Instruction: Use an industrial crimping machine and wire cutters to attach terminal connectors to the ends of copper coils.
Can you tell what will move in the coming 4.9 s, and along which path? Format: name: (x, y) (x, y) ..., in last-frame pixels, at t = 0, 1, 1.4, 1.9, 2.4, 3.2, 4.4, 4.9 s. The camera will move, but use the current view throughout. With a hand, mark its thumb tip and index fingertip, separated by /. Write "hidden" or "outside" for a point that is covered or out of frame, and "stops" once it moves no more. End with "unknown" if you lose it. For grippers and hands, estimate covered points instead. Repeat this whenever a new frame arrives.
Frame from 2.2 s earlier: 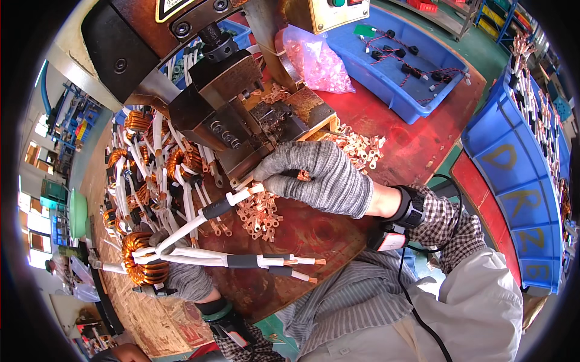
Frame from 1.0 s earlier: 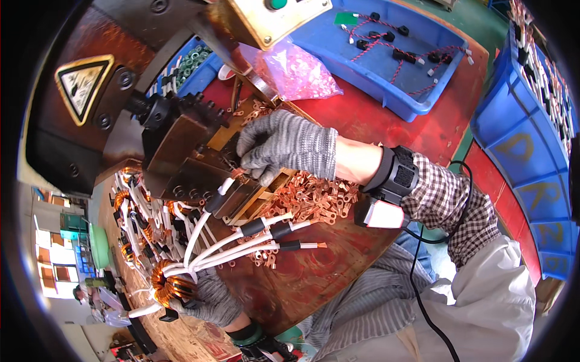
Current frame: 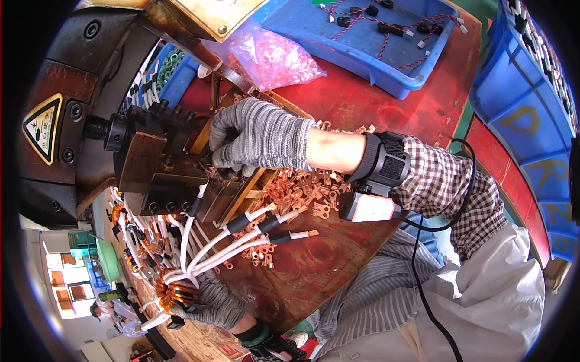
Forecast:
copper ring terminal: (214, 172) (223, 166) hidden hidden hidden (286, 221) (325, 217) (325, 218)
left hand: (172, 303)/(167, 275) (175, 306)/(168, 274) (179, 318)/(165, 286) (179, 314)/(167, 280) (182, 305)/(172, 274) (184, 306)/(170, 275) (179, 314)/(165, 274) (180, 310)/(168, 273)
right hand: (216, 159)/(219, 155) (232, 93)/(242, 97) (237, 224)/(255, 229) (255, 241)/(272, 254) (243, 226)/(262, 241) (281, 221)/(280, 255) (316, 261)/(293, 236) (290, 223)/(295, 206)

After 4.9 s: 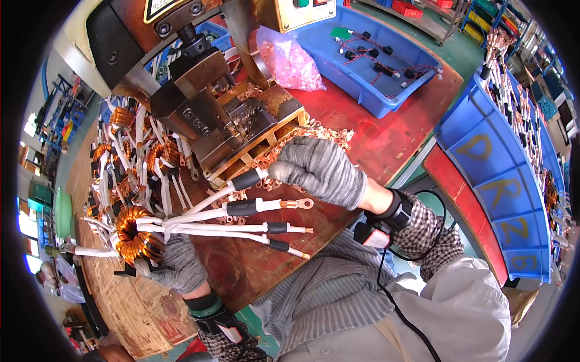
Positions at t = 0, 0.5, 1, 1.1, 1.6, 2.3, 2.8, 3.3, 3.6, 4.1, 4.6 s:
copper coil with white leads: (138, 235) (137, 237) (134, 242) (134, 241) (137, 240) (129, 237) stops
copper ring terminal: (297, 204) (293, 197) (289, 190) (291, 200) (272, 190) (234, 131) (226, 130) (229, 127) (230, 128) (231, 128) (270, 191)
left hand: (136, 263)/(133, 223) (134, 262)/(133, 224) (135, 268)/(129, 231) (135, 268)/(129, 230) (136, 264)/(132, 227) (129, 248)/(124, 223) (127, 244)/(122, 227) (127, 245)/(123, 227) (129, 244)/(125, 226) (131, 244)/(127, 227) (122, 262)/(120, 226)
right hand: (279, 180)/(283, 173) (284, 195)/(279, 198) (298, 177)/(282, 181) (295, 166)/(280, 173) (287, 188)/(281, 193) (242, 122)/(247, 129) (240, 108)/(245, 111) (284, 66)/(280, 79) (242, 45)/(244, 41) (184, 66)/(195, 48) (276, 182)/(262, 181)

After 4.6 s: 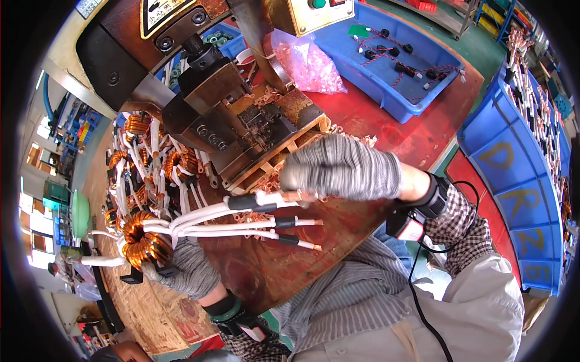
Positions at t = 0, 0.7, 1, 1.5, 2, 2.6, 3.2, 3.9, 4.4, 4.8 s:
copper coil with white leads: (146, 241) (139, 245) (133, 250) (132, 244) (138, 240) (137, 242) (139, 242) (142, 233) stops
copper ring terminal: (294, 195) (299, 273) (286, 283) (266, 297) (266, 295) (269, 296) (276, 278) (274, 230) (265, 225) (260, 223)
copper ring terminal: hidden hidden hidden hidden hidden (262, 174) (257, 156) (252, 140) (245, 135) (247, 133)
left hand: (141, 267)/(139, 231) (140, 284)/(138, 228) (154, 246)/(158, 244) (138, 278)/(136, 232) (140, 261)/(140, 221) (137, 278)/(138, 224) (135, 273)/(134, 227) (140, 256)/(143, 219) unknown
right hand: (302, 195)/(287, 191) (308, 213)/(307, 206) (280, 165)/(283, 170) (321, 201)/(318, 185) (283, 170)/(274, 163) (278, 169)/(266, 160) (281, 177)/(264, 171) (261, 130)/(258, 127) (254, 127)/(252, 123) (259, 122)/(260, 118)

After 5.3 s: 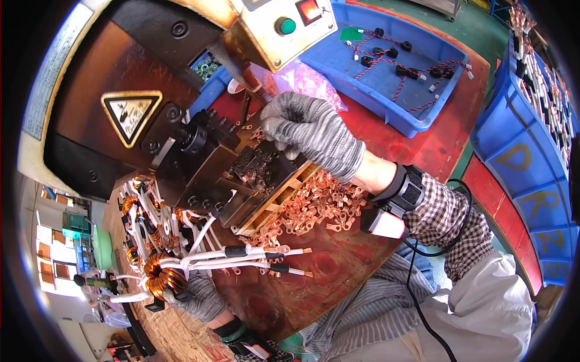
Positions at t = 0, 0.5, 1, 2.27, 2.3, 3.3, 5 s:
copper coil with white leads: (165, 277) (161, 283) (155, 297) (158, 308) (158, 309) (160, 303) (155, 302)
copper ring terminal: (276, 250) (300, 287) (305, 328) (281, 353) (282, 355) (285, 301) (262, 325)
copper ring terminal: (246, 180) (282, 209) (309, 250) (271, 305) (269, 307) (271, 240) (243, 260)
left hand: (162, 292)/(160, 264) (166, 313)/(157, 273) (166, 329)/(149, 276) (168, 310)/(168, 293) (171, 303)/(173, 297) (168, 327)/(153, 293) (171, 306)/(158, 290)
right hand: (268, 123)/(268, 122) (266, 213)/(269, 208) (293, 255)/(285, 256) (284, 226)/(281, 220) (281, 221)/(278, 215) (260, 183)/(257, 178) (277, 141)/(278, 146)

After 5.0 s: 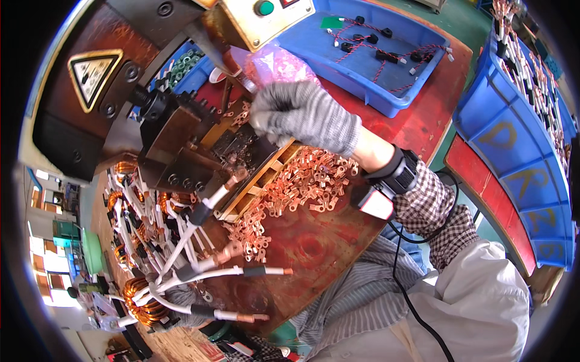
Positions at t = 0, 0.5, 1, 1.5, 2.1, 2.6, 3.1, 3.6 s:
copper coil with white leads: (145, 301) (146, 294) (144, 297) (158, 299) (150, 308) (149, 305) (147, 306) (156, 311)
copper ring terminal: (254, 318) (286, 314) (303, 316) outside (279, 358) (279, 359) (277, 354) (296, 313)
copper ring terminal: (228, 252) (287, 246) (299, 249) (332, 347) (276, 331) (272, 328) (270, 318) (287, 258)
copper ring terminal: (237, 178) (277, 177) (314, 176) (364, 303) (309, 265) (304, 262) (300, 251) (296, 208)
copper ring terminal: hidden hidden hidden hidden hidden (250, 212) (246, 209) (245, 186)
left hand: (161, 304)/(147, 289) (158, 281)/(156, 289) (174, 283)/(161, 284) (174, 293)/(163, 289) (160, 285)/(155, 278) (161, 276)/(161, 268) (160, 272)/(163, 266) (158, 264)/(164, 261)
right hand: (253, 122)/(255, 128) (263, 235)/(268, 230) (292, 267)/(287, 259) (242, 214)/(250, 193) (269, 235)/(266, 225) (264, 208)/(253, 203) (258, 204)/(247, 202) (255, 179)/(245, 176)

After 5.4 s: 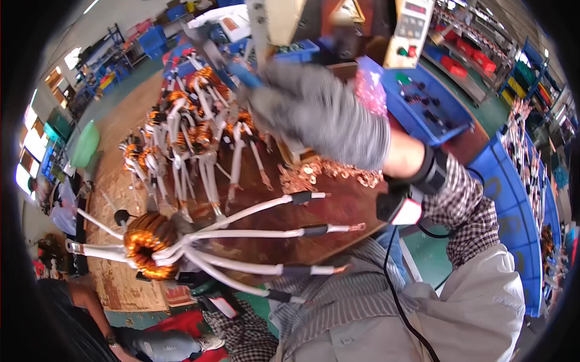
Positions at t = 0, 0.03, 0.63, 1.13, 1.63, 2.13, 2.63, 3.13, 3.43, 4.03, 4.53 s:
copper coil with white leads: (151, 245) (148, 245) (170, 250) (198, 242) (200, 253) stops
blue-handled wire cutters: (239, 72) (268, 94) (290, 181) (275, 196) (344, 173) (364, 163) (328, 181) (350, 221) (345, 222) (344, 223) (350, 235)
copper ring terminal: (340, 270) (339, 278) (310, 277) (305, 280) (313, 264) (313, 264) (313, 264) stops
copper ring terminal: (355, 227) (356, 235) (335, 250) (339, 254) (339, 247) (339, 247) (341, 248) (336, 254) stops
left hand: (211, 284)/(220, 271) (212, 286)/(221, 274) (167, 267)/(185, 258) (196, 270)/(196, 252) (286, 231)/(287, 220) (302, 235)/(292, 218) (304, 232)/(293, 217) (305, 239)/(294, 219) stops
right hand: (251, 82)/(247, 87) (279, 114)/(275, 114) (309, 217)/(315, 201) (302, 227)/(305, 214) (360, 200)/(367, 188) (384, 176)/(379, 164) (344, 198)/(347, 173) (368, 199)/(347, 188) (360, 201)/(337, 190) (359, 199)/(334, 189) (360, 243)/(346, 228)

